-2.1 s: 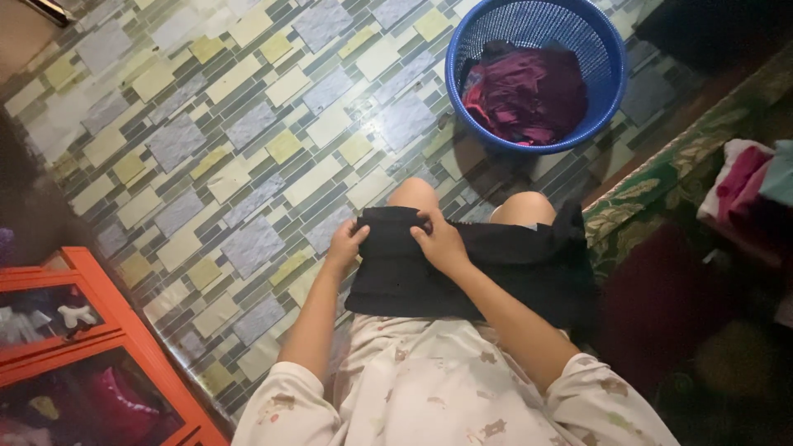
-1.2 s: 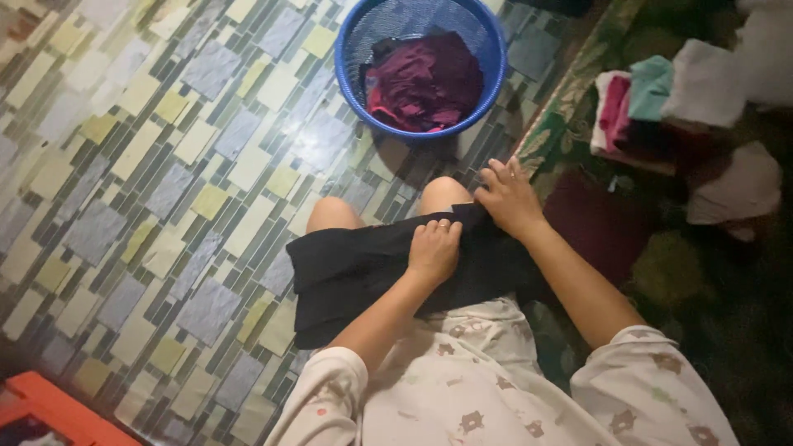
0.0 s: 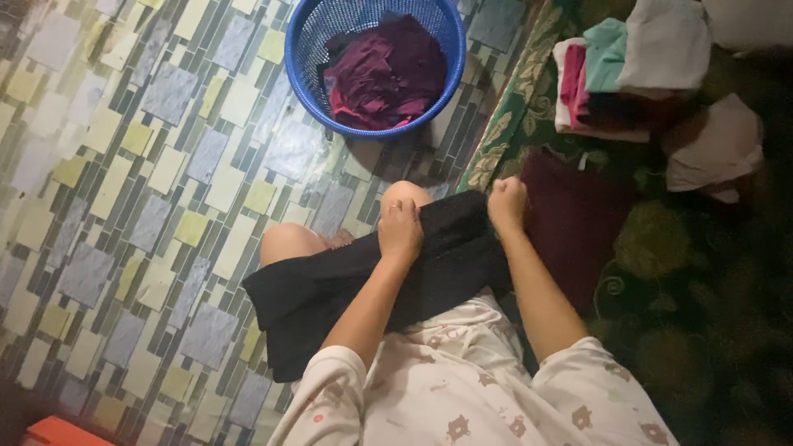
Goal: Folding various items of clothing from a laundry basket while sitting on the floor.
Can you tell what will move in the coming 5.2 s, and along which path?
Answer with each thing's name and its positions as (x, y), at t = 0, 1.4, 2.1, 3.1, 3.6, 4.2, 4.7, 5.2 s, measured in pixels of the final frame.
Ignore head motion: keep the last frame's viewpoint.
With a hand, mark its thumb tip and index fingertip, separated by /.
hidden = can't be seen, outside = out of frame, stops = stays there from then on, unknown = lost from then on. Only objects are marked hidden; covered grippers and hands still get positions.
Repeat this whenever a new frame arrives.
black printed T-shirt: (378, 279) (394, 280) (423, 255) (377, 282) (380, 292) (386, 288) (373, 282) (409, 232)
left hand: (419, 210)/(411, 208) (461, 227)/(474, 209) (413, 199)/(411, 183) (297, 255)/(335, 247) (327, 288)/(319, 260) (375, 276)/(350, 249) (380, 260)/(365, 253) (339, 237)/(366, 223)
right hand: (496, 179)/(502, 186) (476, 222)/(470, 214) (538, 199)/(531, 182) (334, 275)/(333, 257) (399, 291)/(403, 254) (425, 261)/(450, 232) (413, 269)/(406, 244) (401, 342)/(388, 315)

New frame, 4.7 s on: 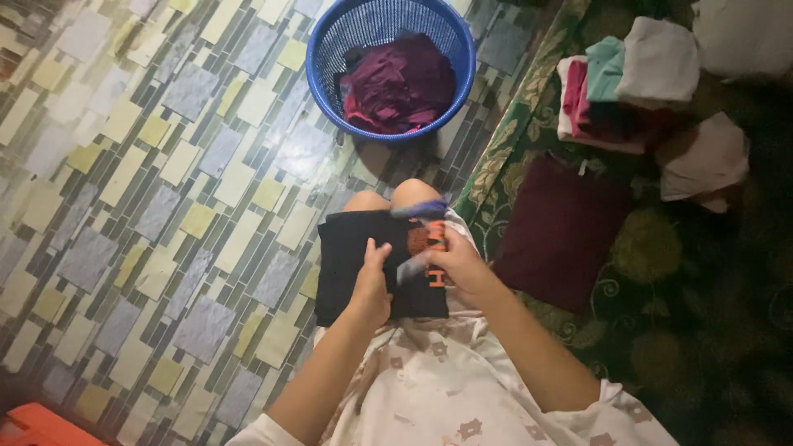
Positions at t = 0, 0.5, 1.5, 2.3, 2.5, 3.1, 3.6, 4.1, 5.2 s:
black printed T-shirt: (384, 265) (424, 218) (521, 225) (586, 220) (585, 216) (581, 211) (568, 204) stops
maroon shirt: (399, 84) (399, 84) (399, 84) (399, 84) (399, 84) (399, 84) (399, 84) (405, 91) (381, 60)
left hand: (391, 247)/(375, 241) (353, 221)/(380, 212) (457, 242)/(465, 220) (537, 238)/(526, 189) (535, 238)/(531, 194) (533, 243)/(537, 208) (422, 173)/(425, 155) (400, 143)/(397, 127) outside
right hand: (424, 256)/(419, 232) (410, 322)/(399, 294) (551, 240)/(554, 213) (598, 244)/(625, 229) (586, 246)/(626, 225) (536, 221)/(560, 198) (433, 149)/(429, 139) (404, 123)/(406, 110) (411, 99)/(413, 48)

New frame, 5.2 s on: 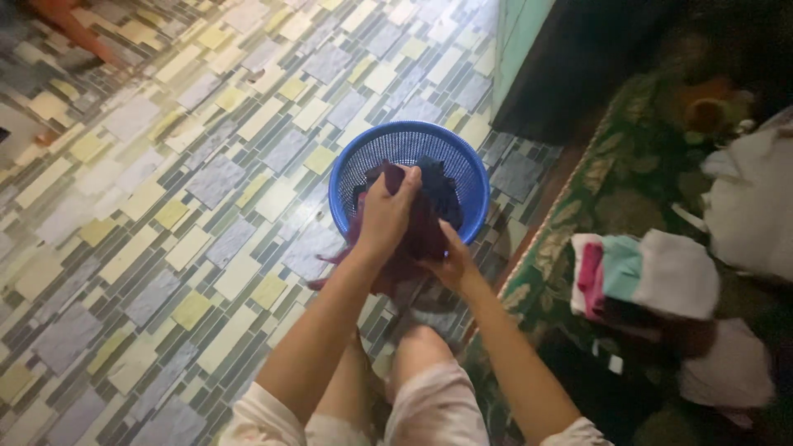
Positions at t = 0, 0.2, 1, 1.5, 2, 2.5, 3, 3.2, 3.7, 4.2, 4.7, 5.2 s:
maroon shirt: (399, 235) (387, 277) (375, 347) (378, 300) (357, 349) (370, 371) (327, 348) (326, 351) (375, 425) (367, 433) (371, 406) (358, 415)
left hand: (414, 171)/(416, 180) (361, 197)/(335, 185) (381, 324)/(385, 291) (248, 261)/(268, 227) (180, 315)/(168, 288) (288, 407)/(272, 372) (224, 329)/(220, 316) (206, 347)/(202, 328) outside outside (281, 443)/(293, 440) outside
right hand: (424, 266)/(431, 213) (432, 258)/(427, 240) (393, 363)/(386, 314) (518, 251)/(521, 231) outside (407, 407)/(401, 372) (419, 309)/(422, 296) (440, 297)/(439, 287) (503, 421)/(501, 413) (538, 423)/(528, 410) (423, 383)/(417, 348) (442, 380)/(433, 350)

